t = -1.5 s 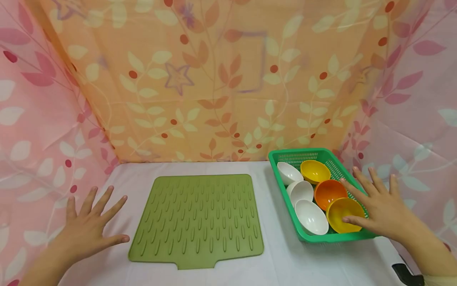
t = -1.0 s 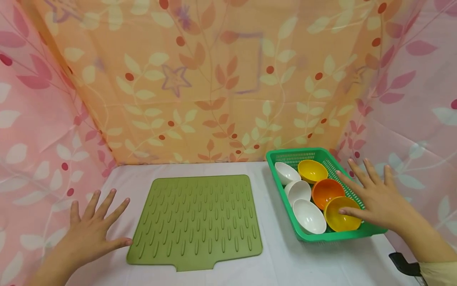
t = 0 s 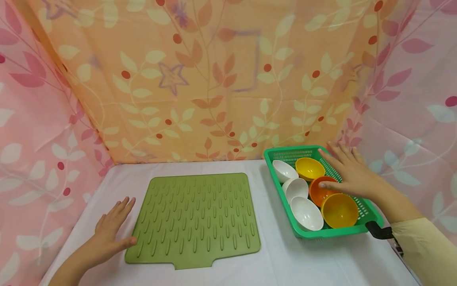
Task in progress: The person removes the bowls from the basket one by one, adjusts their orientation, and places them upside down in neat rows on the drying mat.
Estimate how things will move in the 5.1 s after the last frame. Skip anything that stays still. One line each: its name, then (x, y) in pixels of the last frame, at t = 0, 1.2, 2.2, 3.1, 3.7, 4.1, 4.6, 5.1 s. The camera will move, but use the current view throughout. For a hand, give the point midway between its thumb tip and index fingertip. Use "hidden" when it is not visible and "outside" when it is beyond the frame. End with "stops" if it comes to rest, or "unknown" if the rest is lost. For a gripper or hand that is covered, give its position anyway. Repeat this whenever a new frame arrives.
white bowl: (285, 171) (285, 171) (285, 171) (283, 165) (289, 157) (287, 160) (274, 177) (254, 196)
left hand: (134, 221) (138, 232) (136, 241) stops
right hand: (320, 168) (293, 159) (287, 168) (284, 165) (291, 157) (287, 161) (273, 177) (255, 198)

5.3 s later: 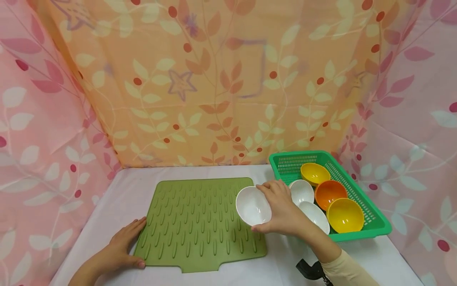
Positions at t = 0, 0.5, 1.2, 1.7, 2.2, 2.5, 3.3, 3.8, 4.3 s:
white bowl: (253, 206) (242, 222) (239, 224) (237, 222) (236, 221) (227, 214) (231, 219) (233, 217) (230, 220)
left hand: (144, 243) (144, 244) (188, 220) (221, 226) (224, 226) (217, 221) (218, 229) (220, 223) (219, 222)
right hand: (254, 209) (242, 224) (239, 227) (237, 225) (236, 225) (239, 214) (236, 220) stops

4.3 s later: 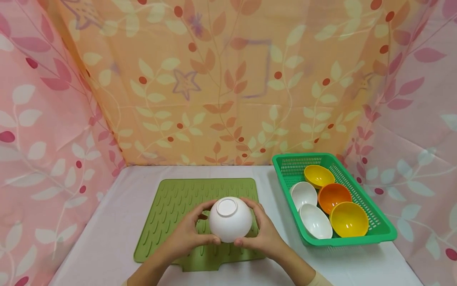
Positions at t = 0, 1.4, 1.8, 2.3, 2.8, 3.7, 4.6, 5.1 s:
white bowl: (231, 220) (179, 192) (172, 192) stops
left hand: (219, 222) (170, 195) (164, 193) (163, 195) (165, 186) (168, 187) stops
right hand: (236, 220) (184, 194) (176, 193) (175, 194) (175, 195) (178, 185) (248, 154) (294, 174)

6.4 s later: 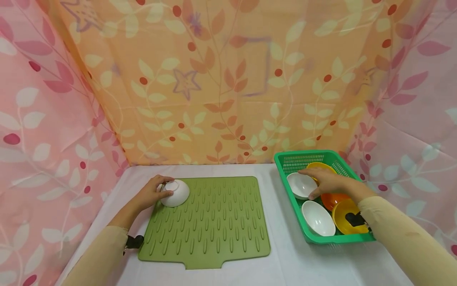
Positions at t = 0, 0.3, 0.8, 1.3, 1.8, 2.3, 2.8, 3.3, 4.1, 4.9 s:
white bowl: (302, 186) (301, 186) (300, 180) (300, 169) (284, 180) (255, 212) (239, 227) (239, 224) (239, 220) (231, 217)
left hand: (172, 187) (171, 187) (171, 188) (171, 188) (172, 187) (171, 187) (170, 186) (190, 197) (224, 225) (221, 226)
right hand: (303, 186) (302, 187) (301, 182) (301, 169) (284, 182) (254, 214) (238, 230) (238, 228) (238, 225) (243, 212)

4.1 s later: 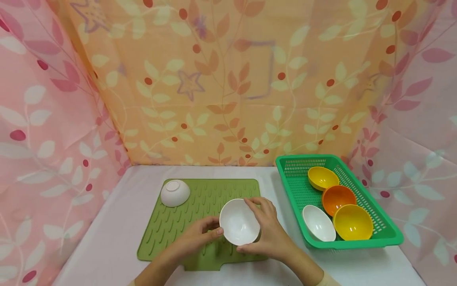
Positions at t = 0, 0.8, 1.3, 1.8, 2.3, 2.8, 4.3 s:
white bowl: (239, 222) (232, 219) (234, 224) (235, 221) (230, 219) (217, 198) (210, 192)
left hand: (225, 227) (222, 228) (224, 234) (220, 223) (218, 222) (207, 201) (206, 183)
right hand: (239, 227) (244, 214) (238, 224) (242, 221) (238, 221) (224, 200) (213, 192)

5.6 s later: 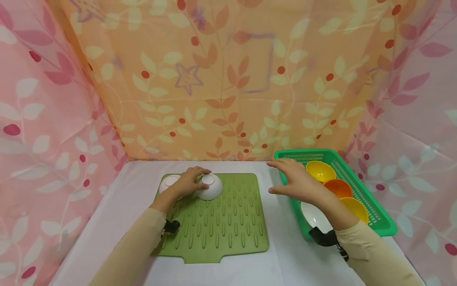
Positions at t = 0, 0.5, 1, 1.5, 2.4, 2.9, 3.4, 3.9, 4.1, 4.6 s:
white bowl: (315, 217) (315, 217) (315, 217) (315, 215) (305, 197) (268, 216) (248, 231) (247, 230) (247, 228) (248, 221)
left hand: (208, 180) (209, 182) (209, 182) (209, 182) (209, 182) (209, 182) (209, 182) (216, 189) (221, 205) (231, 227)
right hand: (267, 178) (313, 204) (317, 216) (313, 218) (302, 197) (264, 217) (245, 233) (243, 232) (244, 230) (245, 224)

